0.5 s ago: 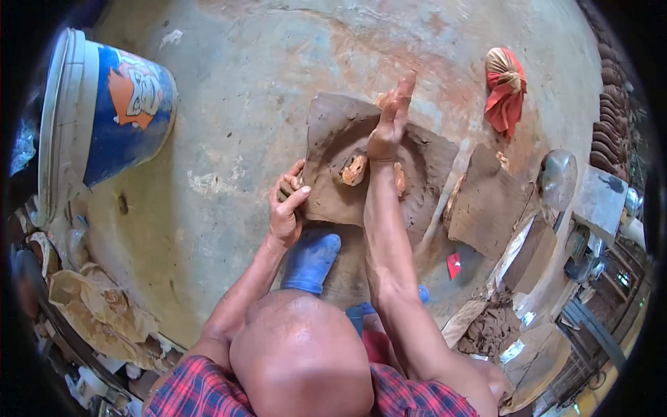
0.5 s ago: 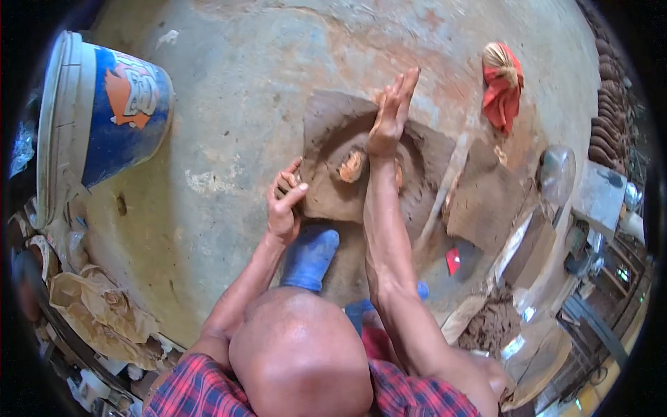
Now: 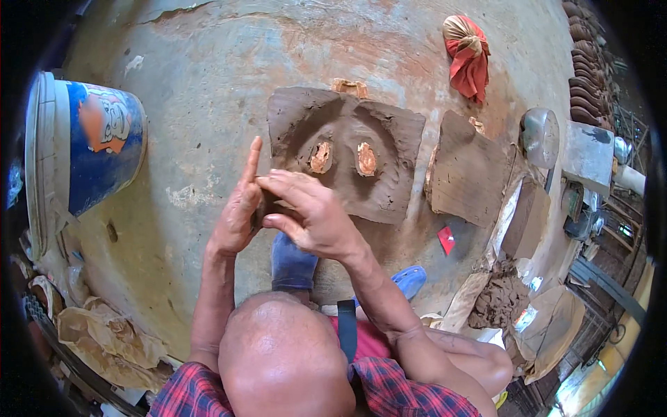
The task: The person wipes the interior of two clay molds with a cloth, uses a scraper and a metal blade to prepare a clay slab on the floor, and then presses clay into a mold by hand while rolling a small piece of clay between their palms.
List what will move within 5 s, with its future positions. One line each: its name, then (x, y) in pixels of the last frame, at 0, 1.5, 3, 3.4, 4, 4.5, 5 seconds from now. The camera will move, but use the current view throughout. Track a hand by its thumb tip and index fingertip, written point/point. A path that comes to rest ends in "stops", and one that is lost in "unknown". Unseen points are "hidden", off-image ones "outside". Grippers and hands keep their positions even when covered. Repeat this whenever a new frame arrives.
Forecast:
small roll of brown clay: (258, 212) hidden hidden (345, 190) (322, 176) (305, 183) (296, 174)
left hand: (242, 179)/(253, 145) (396, 167)/(424, 107) (212, 189)/(287, 55) (241, 189)/(319, 86) (236, 146)/(333, 99) (251, 160)/(322, 116) (226, 150)/(313, 95)
right hand: (267, 222)/(262, 183) (456, 223)/(428, 120) (312, 187)/(362, 86) (326, 154)/(370, 83) (307, 154)/(351, 95) (307, 157)/(356, 103) (338, 136)/(370, 94)

